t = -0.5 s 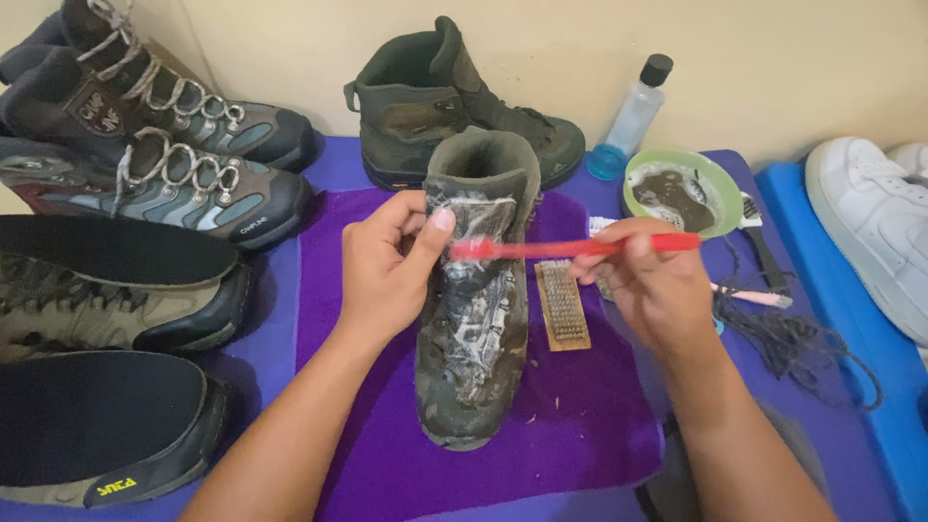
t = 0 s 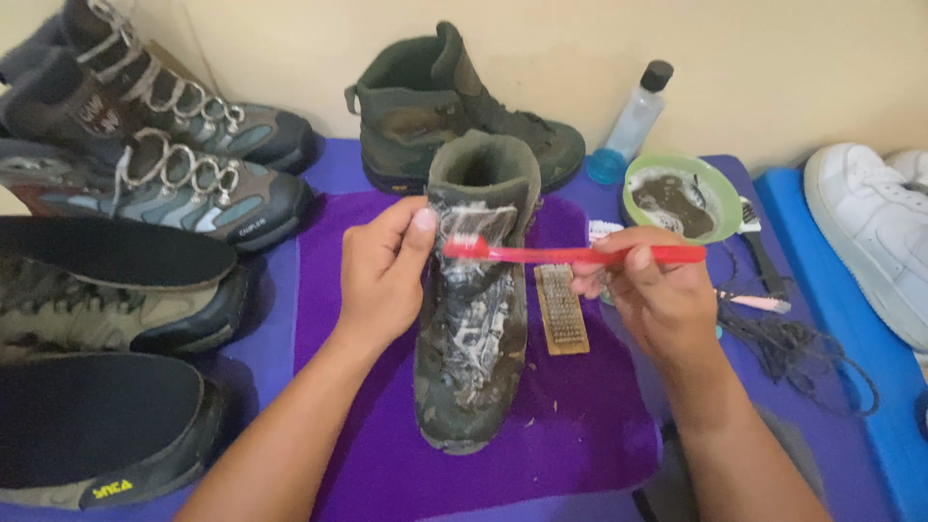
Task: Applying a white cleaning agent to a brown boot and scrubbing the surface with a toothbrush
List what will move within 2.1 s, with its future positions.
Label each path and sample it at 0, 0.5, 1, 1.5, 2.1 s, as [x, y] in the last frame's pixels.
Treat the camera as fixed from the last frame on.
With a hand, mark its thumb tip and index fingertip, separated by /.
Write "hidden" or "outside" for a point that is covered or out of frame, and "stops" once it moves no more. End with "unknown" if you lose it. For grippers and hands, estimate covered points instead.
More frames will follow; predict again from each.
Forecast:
red toothbrush: [576, 254] [741, 209] [614, 244] [596, 266] [585, 280]
left hand: [422, 212]/[451, 221] [453, 229]/[453, 222] [459, 229]/[450, 220] [446, 222]/[444, 222] [450, 224]/[446, 226]
right hand: [640, 250]/[604, 245] [828, 182]/[771, 194] [613, 258]/[611, 244] [620, 297]/[631, 288] [672, 296]/[684, 293]

